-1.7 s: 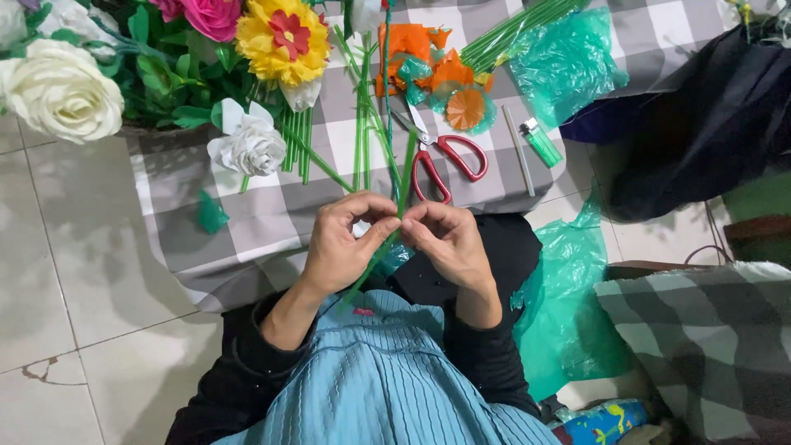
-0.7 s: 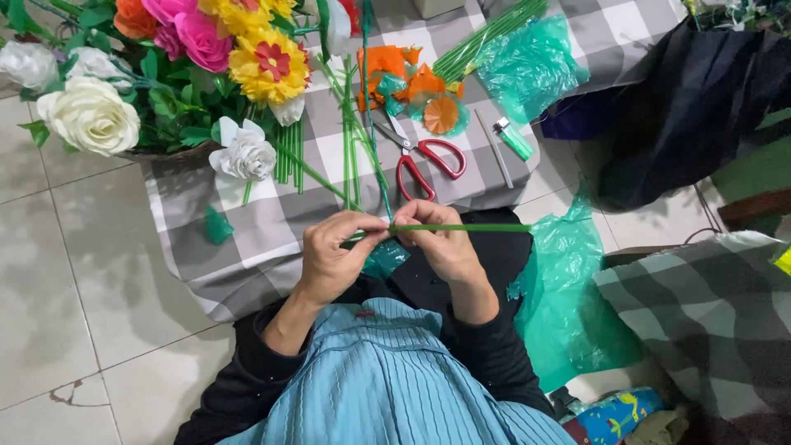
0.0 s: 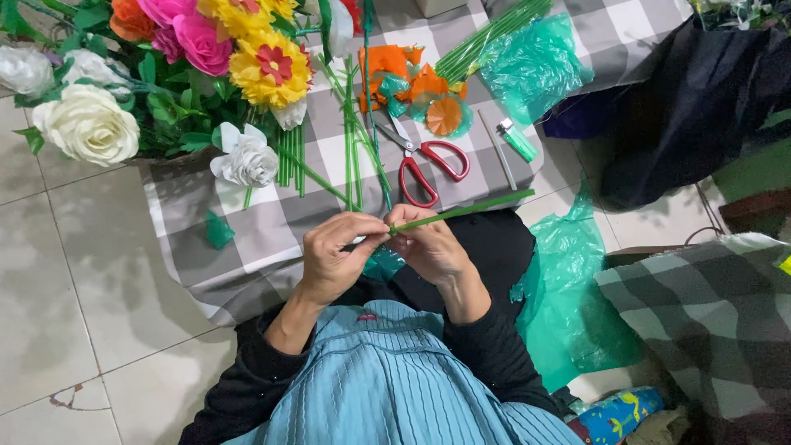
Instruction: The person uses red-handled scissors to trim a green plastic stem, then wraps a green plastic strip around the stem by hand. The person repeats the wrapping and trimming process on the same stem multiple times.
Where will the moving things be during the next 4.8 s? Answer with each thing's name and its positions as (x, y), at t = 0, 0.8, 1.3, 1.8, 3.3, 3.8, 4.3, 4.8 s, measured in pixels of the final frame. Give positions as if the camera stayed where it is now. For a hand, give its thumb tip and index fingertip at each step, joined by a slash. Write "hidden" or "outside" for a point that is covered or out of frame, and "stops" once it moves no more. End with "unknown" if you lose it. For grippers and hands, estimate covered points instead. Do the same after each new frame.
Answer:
long green plastic stem strip: (442, 216) (405, 181) (406, 182) (416, 203) (423, 185) (420, 178) (423, 176) (409, 183)
left hand: (390, 231)/(391, 230) (389, 227)/(384, 205) (387, 228)/(384, 207) (385, 221)/(380, 219) (383, 227)/(381, 218) (382, 228)/(381, 218) (384, 225)/(379, 212) (384, 243)/(384, 228)
right hand: (390, 221)/(390, 230) (382, 215)/(383, 224) (376, 215)/(383, 224) (378, 223)/(379, 215) (392, 214)/(390, 214) (393, 212)/(392, 220) (387, 219)/(390, 230) (394, 208)/(392, 215)

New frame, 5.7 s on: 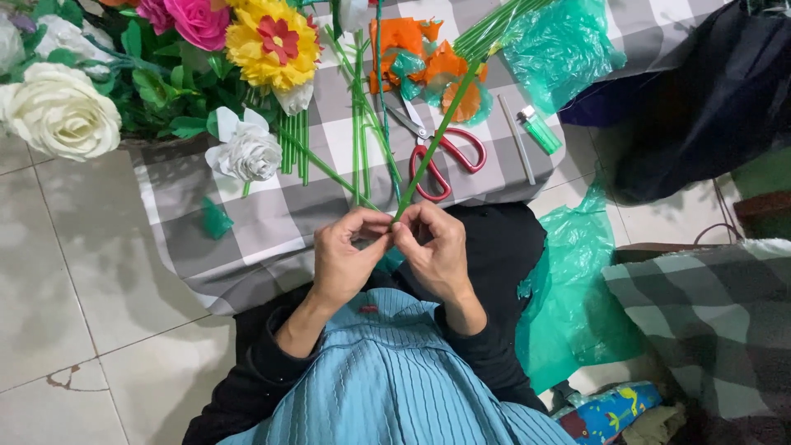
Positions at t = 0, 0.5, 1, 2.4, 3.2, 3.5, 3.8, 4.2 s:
long green plastic stem strip: (426, 158) (384, 161) (389, 153) (380, 152) (409, 183) (421, 182) (426, 175) (425, 174)
left hand: (398, 232)/(398, 216) (392, 220)/(385, 215) (401, 214)/(390, 209) (401, 213)/(393, 208) (403, 233)/(396, 209) (406, 235)/(400, 211) (405, 240)/(401, 216) (404, 249)/(398, 221)
right hand: (393, 223)/(398, 230) (390, 235)/(393, 232) (392, 228)/(396, 225) (394, 222)/(395, 213) (399, 220)/(404, 217) (399, 216)/(401, 216) (402, 219)/(404, 219) (401, 228)/(406, 231)

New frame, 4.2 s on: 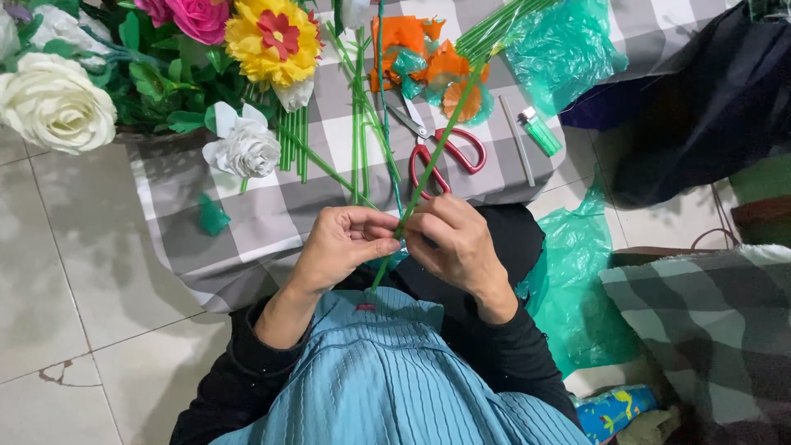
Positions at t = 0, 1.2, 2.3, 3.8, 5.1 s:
long green plastic stem strip: (426, 173) (443, 222) (359, 260) (345, 160) (392, 152)
left hand: (403, 248)/(398, 220) (391, 224)/(399, 215) (399, 225)/(404, 220) (404, 208)/(400, 195) (419, 215)/(412, 204)
right hand: (401, 227)/(406, 230) (391, 220)/(393, 229) (393, 222)/(395, 224) (406, 224)/(409, 210) (409, 218)/(401, 218)

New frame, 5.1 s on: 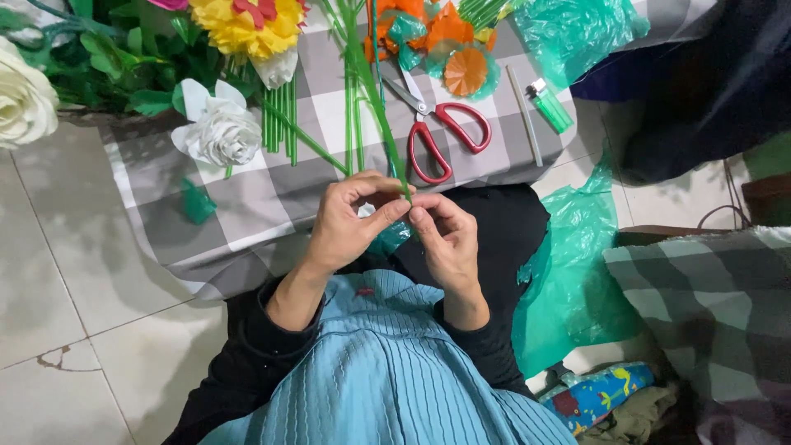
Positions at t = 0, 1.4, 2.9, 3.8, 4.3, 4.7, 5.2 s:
long green plastic stem strip: (387, 133) (432, 152) (471, 246) (408, 138) (373, 79) stops
left hand: (417, 202)/(410, 191) (413, 205)/(410, 198) (398, 218)/(399, 206) (375, 198)/(374, 173) (359, 158)/(355, 137) stops
right hand: (407, 205)/(398, 205) (409, 204)/(407, 209) (406, 208)/(401, 214) (392, 192)/(378, 204) (364, 236)/(359, 238) (365, 225)/(363, 229) (373, 211)/(367, 213)

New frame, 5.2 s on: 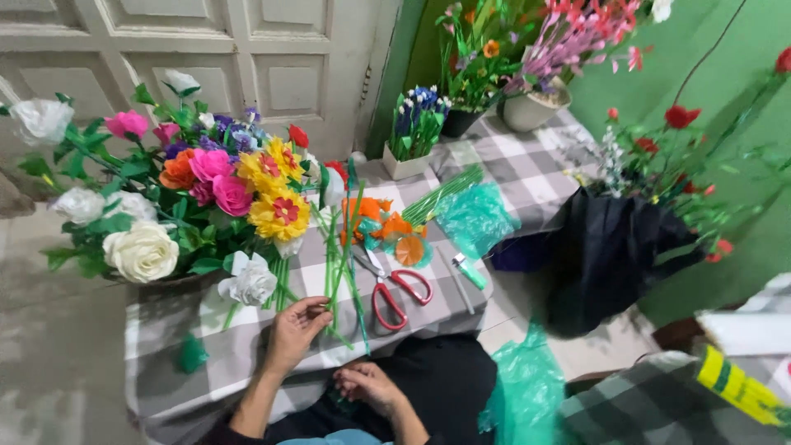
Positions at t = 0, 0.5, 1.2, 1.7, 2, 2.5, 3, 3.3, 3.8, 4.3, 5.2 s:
long green plastic stem strip: (344, 257) (343, 254) (338, 248) (357, 228) (356, 227) (359, 226) (351, 244) (358, 242) (361, 254) (359, 258) (366, 258)
left hand: (330, 317)/(329, 301) (330, 318)/(328, 302) (329, 312)/(328, 297) (349, 302)/(347, 284) (351, 303)/(347, 285) (349, 308)/(346, 291) (345, 334)/(341, 316) (351, 336)/(348, 316) (351, 342)/(348, 322) stops
right hand: (339, 373)/(334, 377) (337, 372)/(332, 378) (341, 424)/(335, 432) (369, 327)/(362, 331) (359, 316)/(354, 310) (359, 313)/(354, 305) (364, 350)/(357, 329) (350, 337)/(350, 319) (346, 344)/(342, 333) (343, 347)/(340, 336) (351, 338)/(348, 341)

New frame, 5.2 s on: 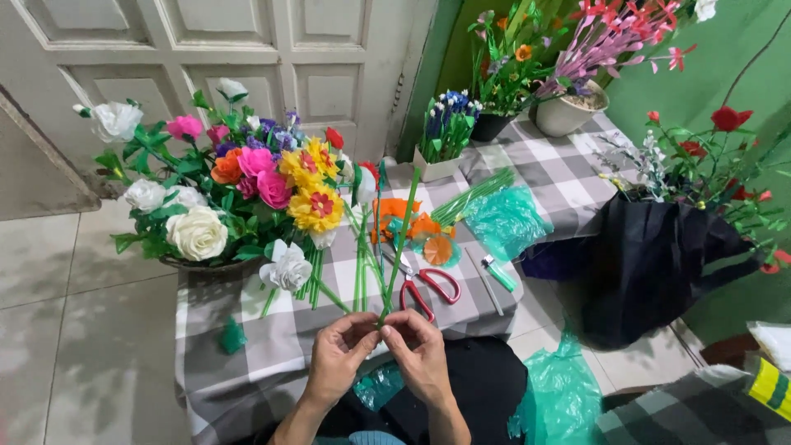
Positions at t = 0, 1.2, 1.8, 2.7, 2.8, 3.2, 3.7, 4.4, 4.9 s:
long green plastic stem strip: (399, 251) (403, 251) (404, 252) (407, 253) (406, 252) (385, 253) (393, 245) (417, 253) (419, 251)
left hand: (380, 335)/(380, 318) (382, 336)/(380, 320) (383, 337)/(383, 319) (384, 342)/(385, 322) (384, 342)/(385, 322) (378, 339)/(377, 319) (388, 329)/(385, 310) (392, 336)/(389, 320) (393, 340)/(394, 325)
right hand: (383, 325)/(381, 329) (385, 322)/(385, 330) (386, 323)/(385, 330) (389, 326)/(386, 331) (390, 328)/(386, 331) (429, 303)/(432, 291) (410, 308)/(411, 290) (394, 311)/(391, 311) (393, 310)/(391, 311)

